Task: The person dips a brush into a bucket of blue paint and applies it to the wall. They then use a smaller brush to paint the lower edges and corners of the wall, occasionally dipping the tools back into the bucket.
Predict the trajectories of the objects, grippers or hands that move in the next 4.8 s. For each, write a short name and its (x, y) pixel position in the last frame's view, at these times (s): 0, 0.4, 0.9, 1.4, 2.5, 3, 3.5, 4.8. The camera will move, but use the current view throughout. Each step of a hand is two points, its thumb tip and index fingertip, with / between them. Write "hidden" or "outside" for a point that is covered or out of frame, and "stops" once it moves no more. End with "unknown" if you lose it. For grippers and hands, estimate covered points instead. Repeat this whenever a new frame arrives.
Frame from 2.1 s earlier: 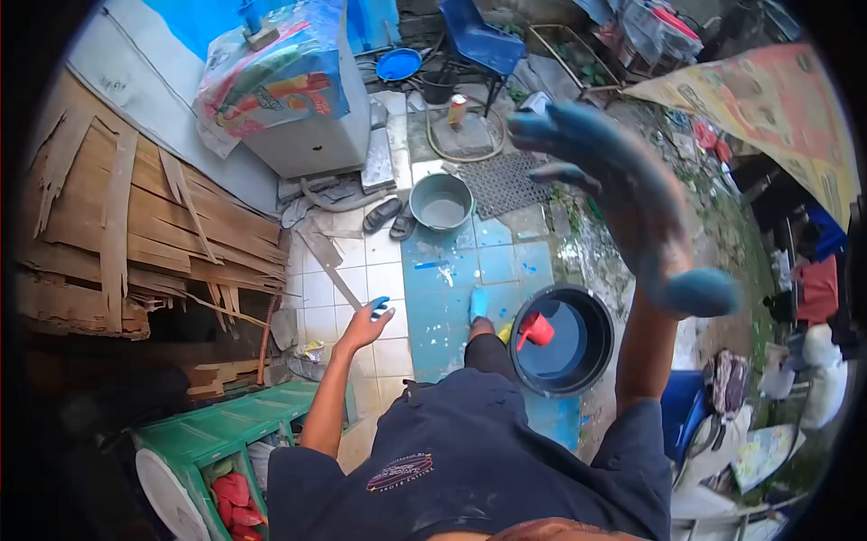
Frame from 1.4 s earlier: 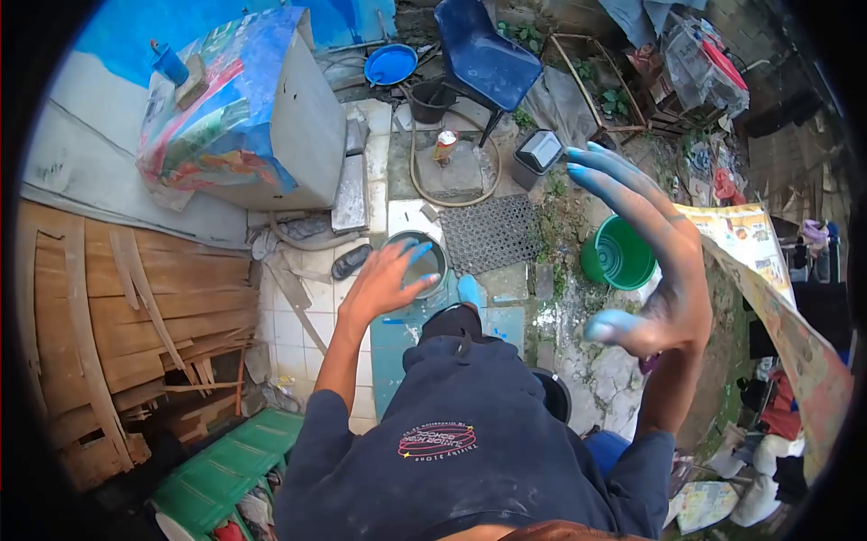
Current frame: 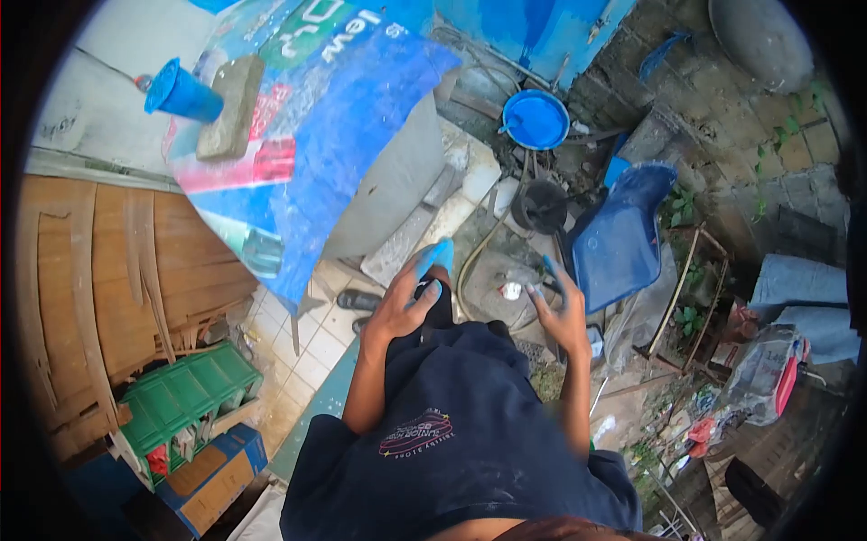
left hand: (440, 280)/(437, 241) (469, 98)/(474, 84) outside outside outside outside (509, 17)/(505, 23) (519, 81)/(525, 84)
right hand: (532, 291)/(550, 260) (537, 144)/(550, 124) (516, 2)/outside outside (535, 56)/(536, 60) (515, 73)/(515, 81) (520, 87)/(522, 94) (519, 125)/(518, 129)

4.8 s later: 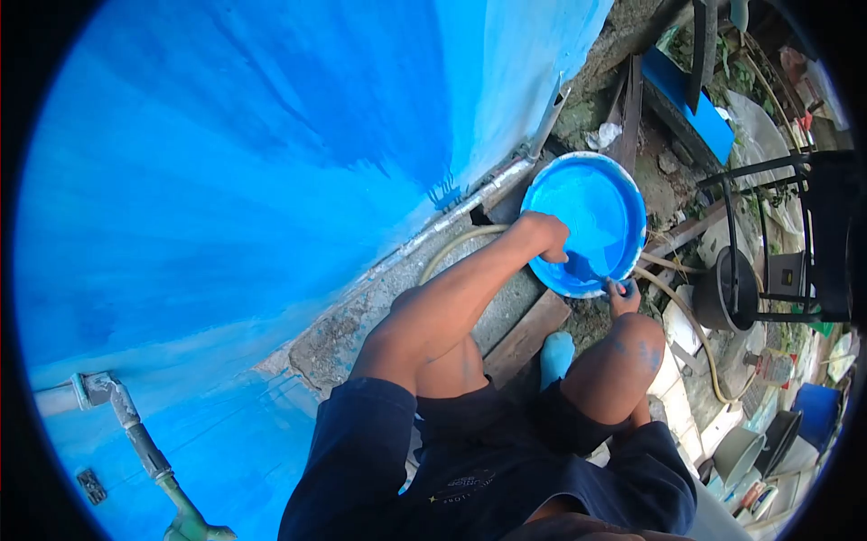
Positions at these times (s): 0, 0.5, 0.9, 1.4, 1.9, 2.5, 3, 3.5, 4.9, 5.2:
paint-covered brush with red handle: (593, 275) (593, 264) (619, 238) (639, 198) (566, 119) outside (510, 71) (474, 227) (493, 206) (477, 146)
left hand: (561, 265)/(554, 242) (555, 234)/(553, 203) (542, 208)/(523, 166) (521, 209)/(495, 156) (330, 255)/(271, 213) (317, 240)/(260, 230) (293, 257)/(241, 246) (334, 272)/(272, 242) (307, 361)/(256, 332) (309, 376)/(250, 348)
right hand: (609, 278)/(614, 282) (591, 268)/(594, 257) (621, 243)/(625, 230) (650, 197)/(649, 176) (584, 144)/(557, 105) (643, 29)/outside (490, 69)/(479, 30) (490, 235)/(453, 227) (488, 222)/(463, 214) (478, 166)/(455, 162)

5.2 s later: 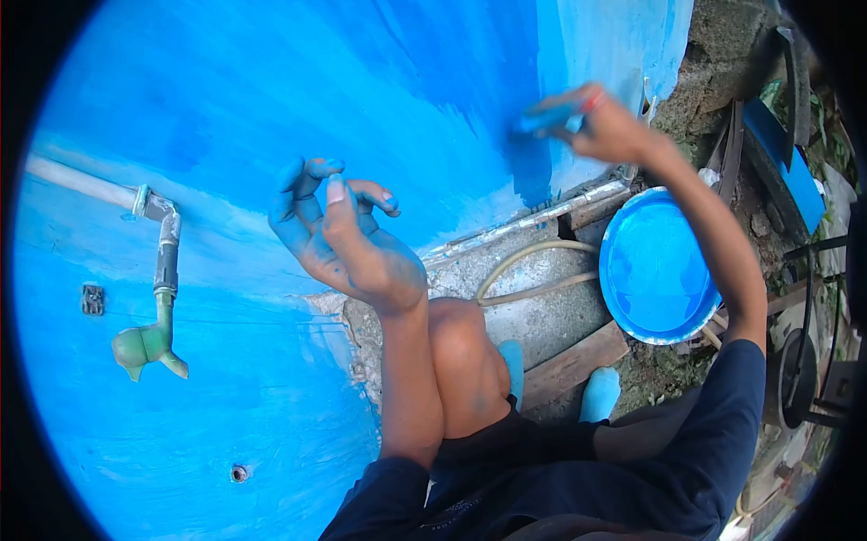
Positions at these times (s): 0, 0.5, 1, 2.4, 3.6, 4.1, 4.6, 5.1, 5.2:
paint-covered brush with red handle: (555, 119) (576, 127) (539, 128) (502, 211) (473, 182) (587, 118) (562, 180) (553, 181) (552, 169)
left hand: (329, 184)/(299, 159) (343, 171)/(311, 146) (346, 169)/(313, 144) (301, 190)/(284, 175) (286, 199)/(268, 183) (284, 198)/(266, 181) (295, 195)/(272, 177) stops
right hand: (552, 133)/(531, 124) (580, 124)/(546, 101) (529, 132)/(496, 111) (513, 213)/(481, 206) (480, 181)/(444, 170) (567, 132)/(555, 103) (561, 186)/(528, 164) (555, 186)/(523, 170) (553, 173)/(521, 156)

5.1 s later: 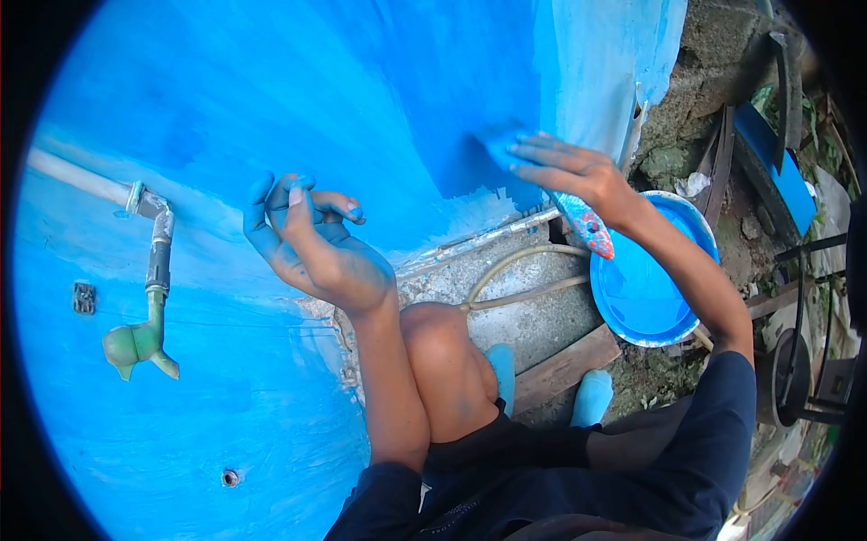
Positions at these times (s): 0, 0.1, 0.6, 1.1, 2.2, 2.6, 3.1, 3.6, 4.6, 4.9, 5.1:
paint-covered brush with red handle: (546, 183) (544, 171) (538, 187) (543, 224) (531, 226) (538, 199) (511, 193) (503, 221) (487, 215) (501, 217) (493, 240)
left hand: (290, 191)/(269, 176) (294, 189)/(273, 174) (295, 188)/(278, 173) (290, 196)/(280, 182) (277, 201)/(266, 180) (276, 201)/(265, 178) (280, 203)/(272, 177) (274, 207)/(276, 175) (269, 230)/(275, 199) (266, 232)/(265, 191) (271, 234)/(270, 192)
right hand: (547, 188)/(516, 171) (546, 175)/(514, 158) (542, 188)/(510, 176) (557, 227)/(532, 220) (537, 235)/(517, 217) (545, 204)/(519, 189) (517, 196)/(492, 185) (515, 226)/(493, 217) (500, 220)/(483, 213) (505, 219)/(479, 208) (508, 241)/(482, 231)

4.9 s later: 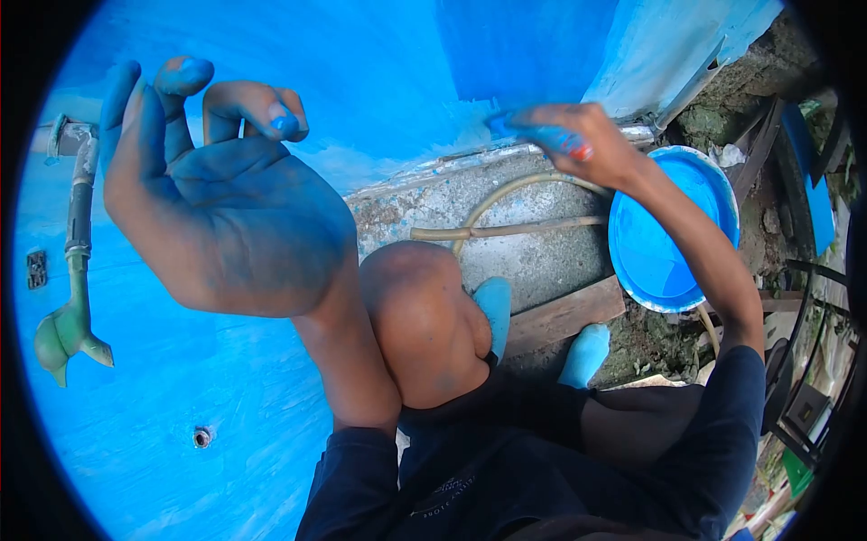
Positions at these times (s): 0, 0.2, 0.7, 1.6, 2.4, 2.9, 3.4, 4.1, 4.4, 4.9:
paint-covered brush with red handle: (542, 135) (515, 160) (561, 114) (515, 139) (574, 180) (545, 205) (519, 227) (388, 353) (270, 394) (353, 357)
left hand: (132, 154)/(157, 72) (135, 157)/(161, 71) (128, 149)/(173, 63) (149, 139)/(173, 64) (483, 335)/(486, 306) unknown
right hand: (545, 139)/(515, 118) (533, 165)/(502, 148) (561, 108)/(533, 82) (522, 140)/(496, 120) (581, 171)/(553, 153) unknown

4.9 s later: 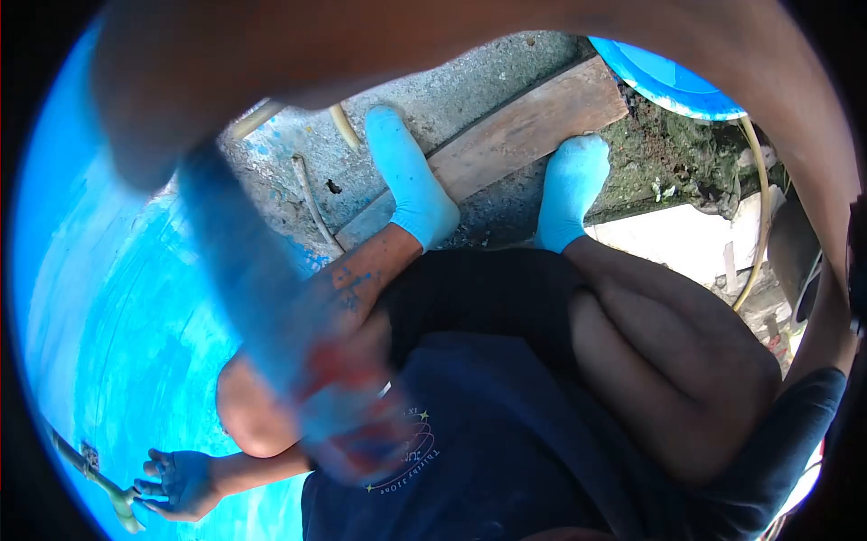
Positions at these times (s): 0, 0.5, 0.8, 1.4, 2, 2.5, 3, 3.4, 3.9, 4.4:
paint-covered brush with red handle: (271, 298) (316, 56) hidden hidden hidden hidden hidden hidden hidden hidden
left hand: (170, 481)/(146, 456) (175, 454)/(166, 445) (188, 458)/(178, 450) (209, 474)/(192, 462) (207, 498)/(184, 495) (208, 443)/(170, 436) (282, 406)/(241, 361) (307, 307)/(286, 227) (312, 300)/(296, 213) (306, 303)/(289, 207)
right hand: (566, 144)/(565, 146) (270, 356)/(262, 352) (204, 501)/(198, 504) unknown

